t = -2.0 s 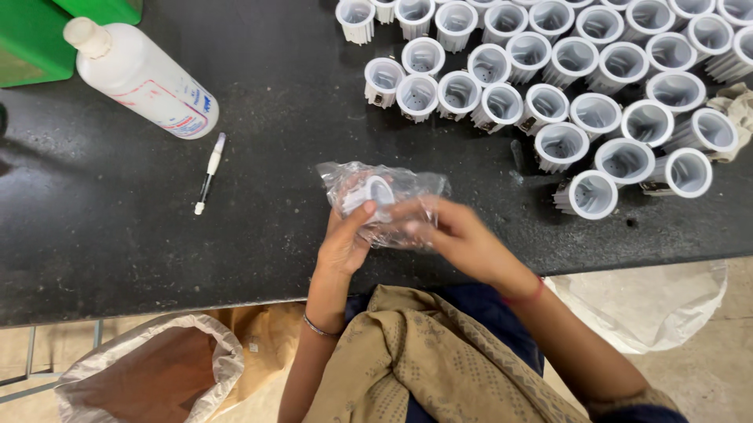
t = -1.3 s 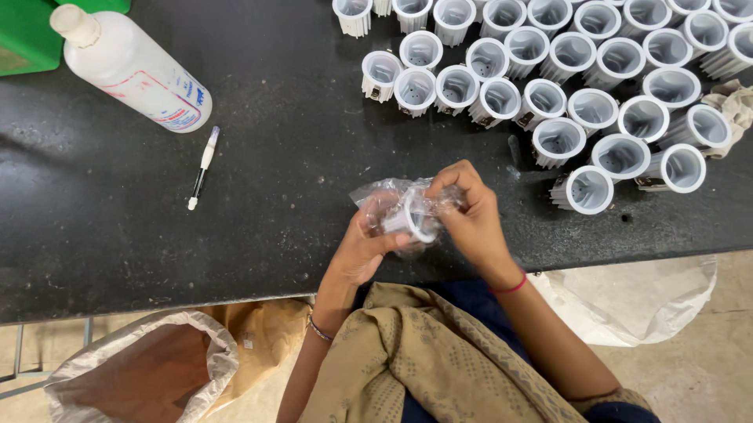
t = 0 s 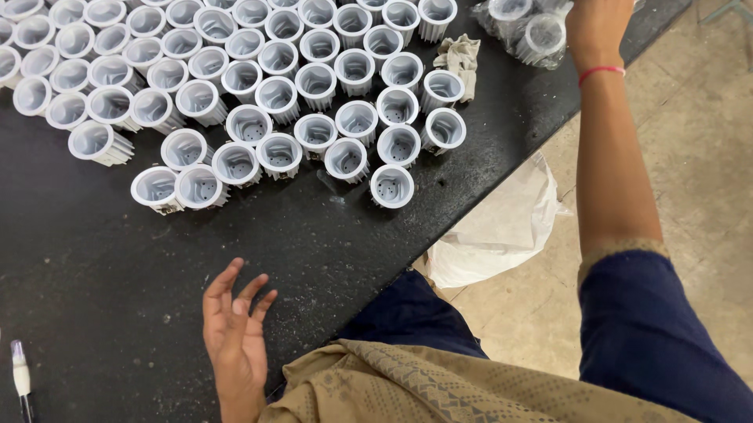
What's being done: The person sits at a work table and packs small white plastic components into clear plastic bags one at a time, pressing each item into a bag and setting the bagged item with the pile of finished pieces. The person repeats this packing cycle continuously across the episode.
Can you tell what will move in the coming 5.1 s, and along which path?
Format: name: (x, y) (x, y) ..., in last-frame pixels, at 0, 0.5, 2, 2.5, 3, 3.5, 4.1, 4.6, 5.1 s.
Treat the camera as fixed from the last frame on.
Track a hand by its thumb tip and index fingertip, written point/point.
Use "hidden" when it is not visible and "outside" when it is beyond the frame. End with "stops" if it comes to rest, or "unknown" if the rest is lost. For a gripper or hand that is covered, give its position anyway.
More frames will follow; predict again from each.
white plastic component: (279, 155) (279, 155) (279, 155) (279, 155) (279, 155) (279, 155) (283, 219) (248, 277) (246, 299)
clear plastic bag: hidden hidden (443, 164) (217, 298) (230, 304) (177, 327) (165, 317) (194, 300) (254, 282)
left hand: (239, 299)/(231, 269) (206, 320)/(199, 295) (311, 285)/(298, 261) (181, 304)/(191, 295) (178, 307)/(190, 299) (233, 315)/(215, 309) (214, 327)/(197, 285) (255, 319)/(243, 274) (168, 333)/(118, 321)

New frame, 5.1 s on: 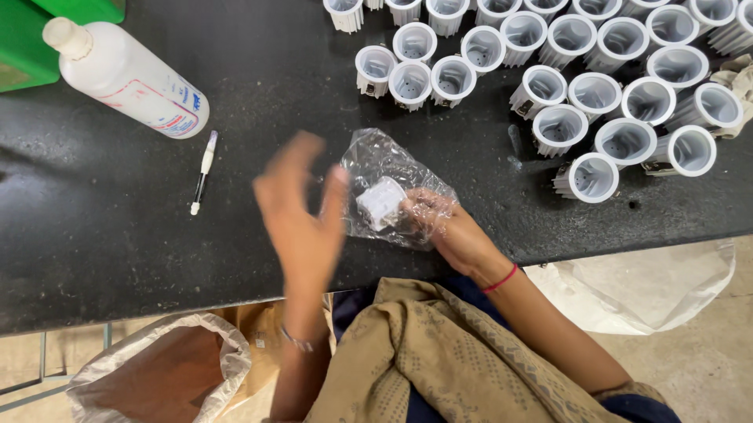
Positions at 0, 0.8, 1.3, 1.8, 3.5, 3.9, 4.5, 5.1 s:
white plastic component: (382, 202) (358, 196) (394, 209) (392, 195) hidden hidden hidden hidden
clear plastic bag: (394, 192) (376, 189) (396, 205) (382, 193) hidden hidden hidden hidden
left hand: (342, 189)/(321, 156) (353, 186)/(356, 171) (396, 206)/(388, 185) (378, 193)/(394, 183) (420, 204)/(404, 173) (420, 205)/(405, 173) (397, 208)/(378, 183) (416, 199)/(403, 171)
right hand: (413, 209)/(404, 201) (434, 211)/(453, 161) (413, 199)/(411, 186) (398, 232)/(391, 194) unknown

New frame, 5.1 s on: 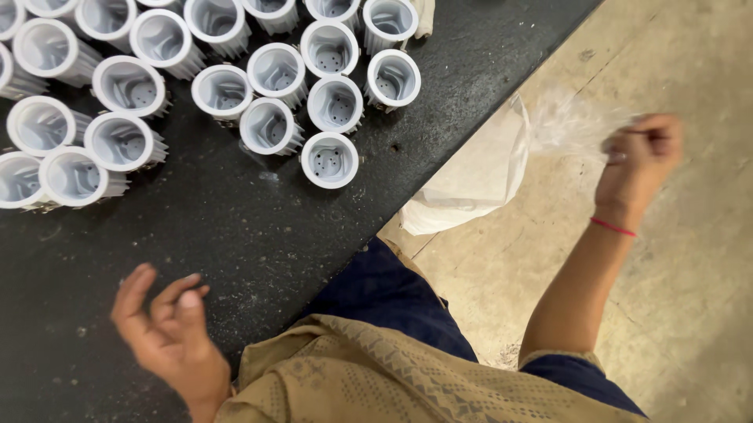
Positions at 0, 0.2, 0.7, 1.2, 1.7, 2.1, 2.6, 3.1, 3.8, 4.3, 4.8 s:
white plastic component: (122, 142) (122, 142) (122, 142) (122, 142) (122, 142) (122, 142) (122, 142) (122, 142) (151, 156) (166, 291) (164, 299)
clear plastic bag: (571, 125) (516, 117) (159, 298) (79, 334) (125, 309) (113, 303) (140, 293) (130, 325) (65, 390) (92, 351) (142, 334)
left hand: (191, 292)/(150, 278) (218, 292)/(189, 272) (135, 346)/(82, 324) (100, 372)/(16, 362) (96, 368)/(90, 348) (78, 362)/(90, 351) (100, 349)/(110, 339) (90, 360)/(40, 369) (87, 339)/(75, 340) (135, 321)/(131, 320) (21, 407)/outside
right hand: (614, 138)/(626, 133) (579, 135)/(596, 144) (222, 248)/(208, 243) (150, 301)/(135, 283) (168, 231)/(168, 226) (172, 220)/(170, 222) (208, 268)/(192, 274) (192, 334)/(120, 275) (171, 171)/(159, 163) (193, 255)/(198, 268) (192, 289)/(178, 292)

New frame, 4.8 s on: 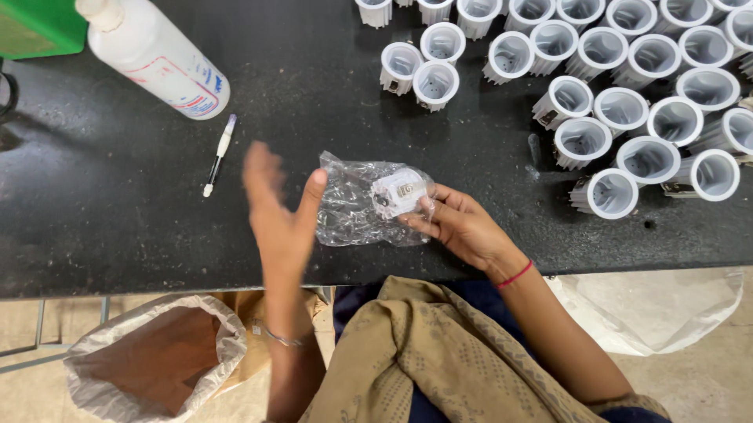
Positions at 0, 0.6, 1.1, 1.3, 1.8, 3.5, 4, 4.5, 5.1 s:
white plastic component: (399, 193) (366, 196) (403, 215) (404, 215) (409, 203) hidden hidden hidden hidden
clear plastic bag: (371, 202) (385, 200) (409, 219) (411, 211) (396, 199) hidden hidden hidden hidden
left hand: (334, 184)/(298, 160) (367, 200)/(365, 171) (405, 243)/(402, 190) (410, 244)/(402, 190) (413, 223)/(405, 181) (358, 206)/(350, 185) (361, 205)/(359, 188) (361, 206)/(358, 191) (350, 210)/(345, 202)
right hand: (426, 201)/(410, 195) (440, 228)/(453, 160) (435, 216)/(430, 197) (447, 201)/(439, 194) (413, 245)/(410, 215) unknown

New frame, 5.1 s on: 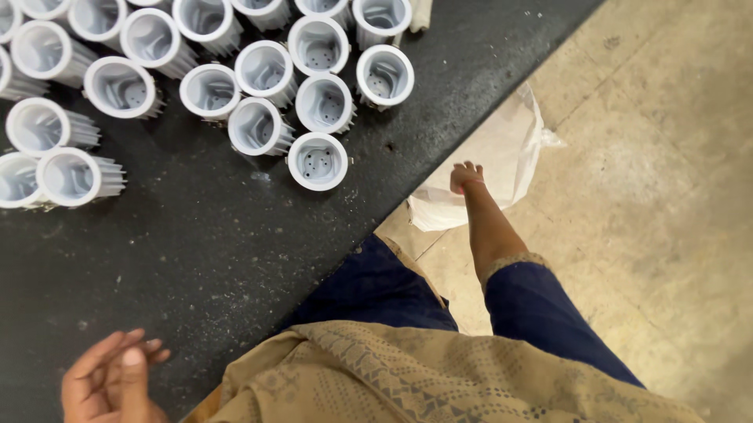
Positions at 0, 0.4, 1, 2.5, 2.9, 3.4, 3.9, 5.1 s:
white plastic component: (74, 177) (74, 177) (74, 177) (74, 177) (74, 177) (141, 215) (135, 280) (127, 311)
clear plastic bag: hidden (496, 156) (231, 299) (143, 332) (64, 363) (59, 364) (79, 335) (124, 314)
left hand: (132, 347)/(118, 346) (164, 311)/(151, 301) (149, 304)/(152, 293) (50, 336)/(60, 336) (122, 325)/(72, 323) (88, 316)/(79, 317) (139, 314)/(134, 305) (119, 312)/(114, 282)
right hand: (456, 183)/(451, 175) (536, 150)/(538, 133) (218, 265)/(188, 234) (199, 344)/(114, 292) (156, 312)/(79, 309) (152, 203)/(154, 198) (180, 244)/(186, 255) (190, 368)/(117, 241)

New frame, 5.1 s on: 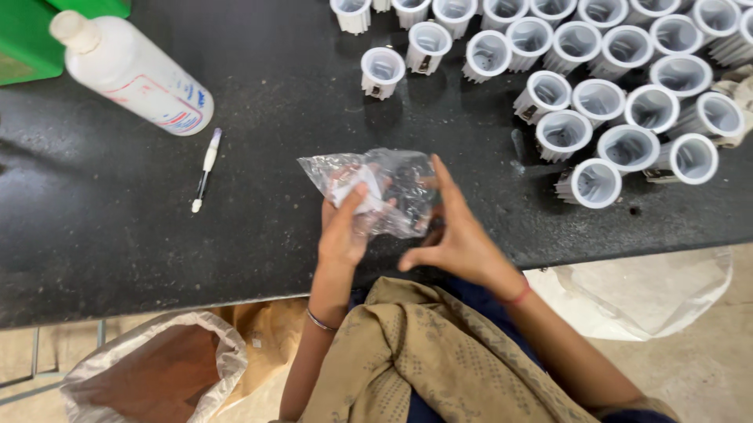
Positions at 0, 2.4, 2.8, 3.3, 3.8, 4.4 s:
clear plastic bag: hidden hidden hidden hidden (669, 216) (393, 192)
left hand: (361, 188)/(358, 167) (432, 211)/(429, 183) (428, 209)/(427, 182) (418, 207)/(413, 180) (489, 201)/(482, 160) (340, 172)/(351, 176)
right hand: (399, 260)/(441, 143) outside (613, 268)/(623, 267) (640, 267)/(674, 275) (709, 255)/(726, 207) (471, 196)/(466, 188)

